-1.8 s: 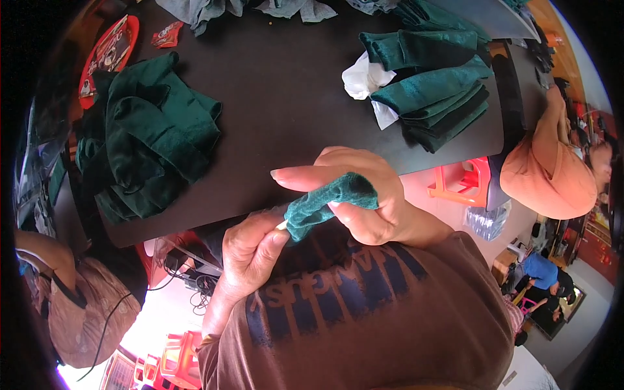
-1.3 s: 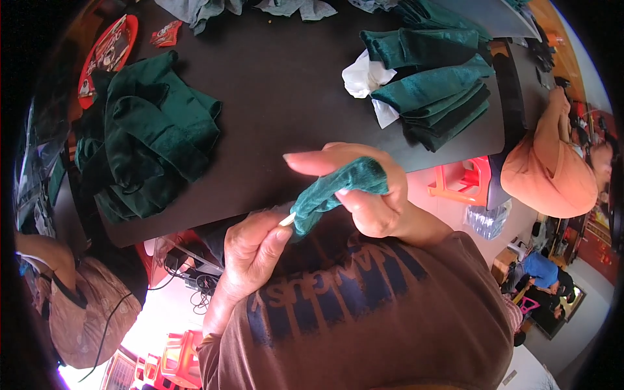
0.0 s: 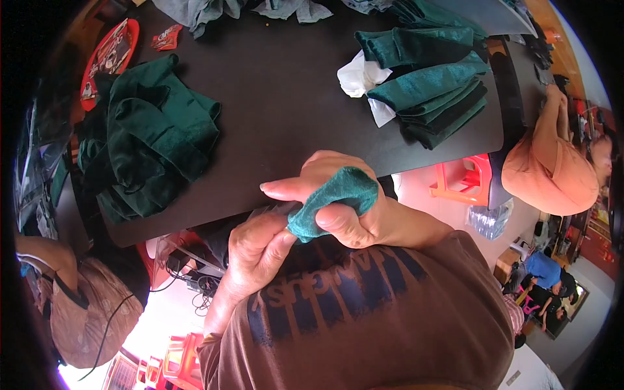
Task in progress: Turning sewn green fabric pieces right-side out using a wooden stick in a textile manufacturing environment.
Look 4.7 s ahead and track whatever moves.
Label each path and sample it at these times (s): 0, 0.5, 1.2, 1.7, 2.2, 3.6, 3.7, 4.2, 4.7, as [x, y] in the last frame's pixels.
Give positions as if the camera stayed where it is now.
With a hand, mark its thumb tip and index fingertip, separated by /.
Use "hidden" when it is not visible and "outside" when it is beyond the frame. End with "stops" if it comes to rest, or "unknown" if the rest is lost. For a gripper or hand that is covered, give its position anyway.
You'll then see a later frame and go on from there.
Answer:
wooden stick: [287, 228] [275, 225] [272, 222] [277, 217] [280, 220] [300, 193] [290, 188] [269, 198] [282, 213]
green velvet fabric piece: [331, 197] [322, 197] [309, 191] [314, 192] [316, 201] [322, 171] [321, 168] [290, 170] [310, 173]
left hand: [295, 235]/[290, 229] [283, 234]/[283, 225] [279, 230]/[279, 220] [282, 225]/[280, 216] [287, 226]/[284, 219] [284, 216]/[282, 213] [279, 212]/[278, 211] [268, 207]/[278, 207] [280, 221]/[282, 212]
right hand: [323, 229]/[274, 186] [322, 225]/[273, 184] [346, 179]/[312, 146] [339, 164]/[320, 156] [335, 182]/[304, 177] [352, 162]/[337, 146] [347, 179]/[336, 158] [306, 278]/[301, 266] [320, 187]/[317, 161]

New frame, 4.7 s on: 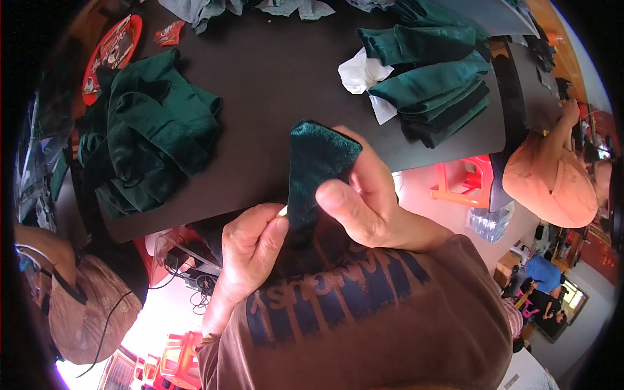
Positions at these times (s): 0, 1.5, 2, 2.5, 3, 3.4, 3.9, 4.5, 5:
wooden stick: [283, 212] [281, 214] [286, 215] [289, 224] [287, 224] [284, 218] [278, 220] [282, 207] [270, 175]
green velvet fabric piece: [312, 171] [322, 178] [328, 180] [328, 196] [329, 195] [326, 186] [316, 187] [339, 162] [433, 105]
left hand: [281, 220]/[282, 211] [285, 224]/[287, 216] [289, 224]/[287, 214] [295, 232]/[290, 221] [292, 232]/[294, 221] [285, 228]/[289, 219] [284, 227]/[286, 218] [278, 225]/[280, 214] [267, 214]/[275, 214]
right hand: [322, 185]/[319, 159] [309, 209]/[325, 201] [339, 191]/[306, 161] [327, 211]/[308, 190] [319, 212]/[312, 201] [331, 187]/[316, 171] [319, 197]/[308, 180] [357, 156]/[351, 143] [484, 91]/[463, 84]

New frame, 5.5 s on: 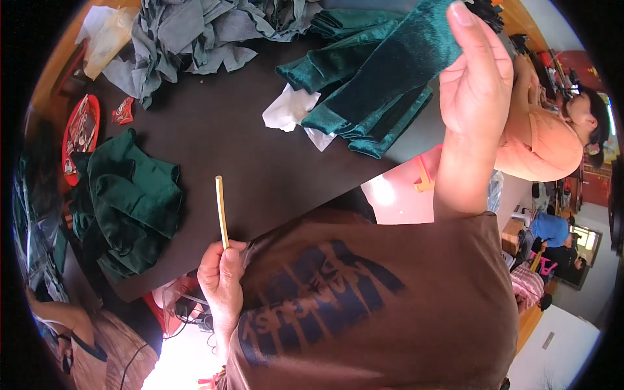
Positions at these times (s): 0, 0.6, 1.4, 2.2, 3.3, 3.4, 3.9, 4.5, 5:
wooden stick: [222, 214] [219, 216] [216, 218] hidden [204, 218] [214, 212] [260, 186] [316, 134] [308, 130]
green velvet fabric piece: [390, 70] [361, 86] [351, 83] stops
right hand: [503, 45]/[497, 32] [433, 17]/[438, 14] [360, 100]/[367, 86] [348, 108]/[345, 92] [326, 129]/[328, 121] [329, 130]/[330, 122] [401, 62]/[410, 45] [405, 64]/[410, 42] [392, 61]/[396, 37]

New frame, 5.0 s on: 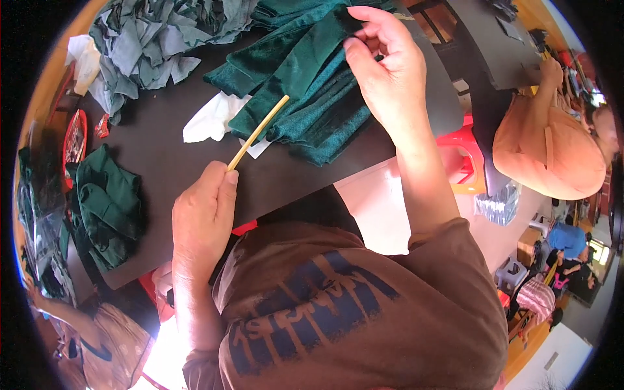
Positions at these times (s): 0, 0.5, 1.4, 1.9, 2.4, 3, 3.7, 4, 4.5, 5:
wooden stick: [254, 136] [249, 135] [134, 193] hidden hidden hidden [149, 377] [135, 363] [109, 208] [106, 233]
green velvet fabric piece: hidden hidden [132, 192] [132, 192] [132, 192] [132, 192] [132, 192] [132, 192] [132, 192] [135, 207]
left hand: [230, 175]/[221, 188] [230, 174]/[219, 189] [173, 243]/[179, 242] unknown
right hand: [349, 45]/[348, 15] [356, 53]/[360, 23] [353, 52]/[357, 50] [204, 213]/[199, 210] [208, 212]/[204, 209] [203, 209]/[198, 207] [203, 208]/[194, 206] [203, 205]/[195, 202] [202, 209]/[191, 207] [172, 254]/[165, 246]

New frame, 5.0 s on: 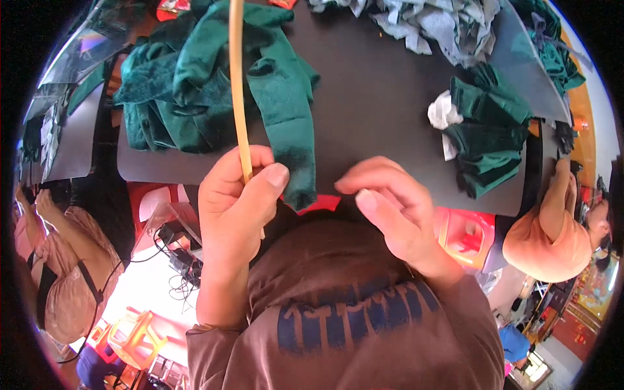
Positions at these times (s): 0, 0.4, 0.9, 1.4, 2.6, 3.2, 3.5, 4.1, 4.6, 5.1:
wooden stick: [239, 102] [296, 132] [285, 141] [289, 141] [304, 143] [307, 156] [310, 154] [293, 150] [331, 160] [286, 148]
green velvet fabric piece: [285, 107] [316, 143] [324, 205] [345, 201] [344, 202] [338, 205] [352, 198] [344, 208] [355, 191] [352, 206]
left hand: [275, 167]/[274, 161] [312, 204]/[311, 185] [314, 208]/[317, 197] [323, 220]/[315, 192] [326, 207]/[325, 196] [331, 211]/[332, 195] [331, 214]/[332, 198] [327, 209]/[335, 196] [342, 230]/[327, 198] [320, 220]/[322, 209]
right hand: [361, 197]/[350, 182] [350, 200]/[336, 205] [333, 258]/[339, 243] [345, 231]/[362, 227] [348, 237]/[357, 231] [373, 200]/[354, 160] [384, 196]/[368, 153] [376, 204]/[363, 174] [365, 218]/[363, 180] [366, 214]/[360, 189]

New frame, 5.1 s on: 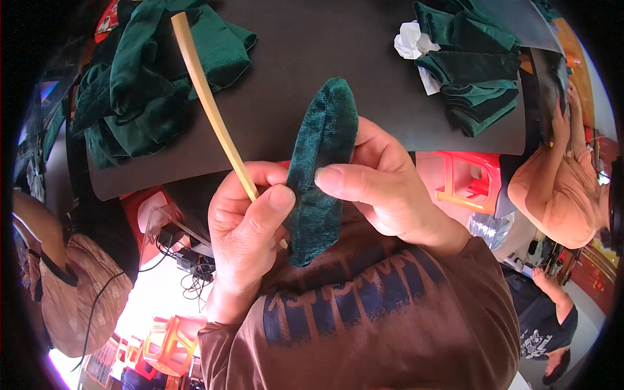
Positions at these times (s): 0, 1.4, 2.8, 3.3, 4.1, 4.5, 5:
wooden stick: [218, 122] [246, 123] [326, 182] [322, 176] [313, 196] [302, 206] [306, 211]
green velvet fabric piece: [318, 168] [332, 174] [411, 118] [420, 133] [399, 153] [366, 171] [368, 177]
left hand: [273, 192]/[279, 180] [293, 206]/[287, 204] [302, 219]/[304, 220] [304, 211]/[304, 213] [307, 216]/[309, 213] [305, 216]/[305, 210] [313, 221]/[312, 211]
right hand: [322, 175]/[311, 147] [330, 198]/[312, 149] [397, 139]/[394, 89] [376, 153]/[388, 102] [351, 183]/[330, 167] [328, 206]/[310, 184] [352, 228]/[315, 146]

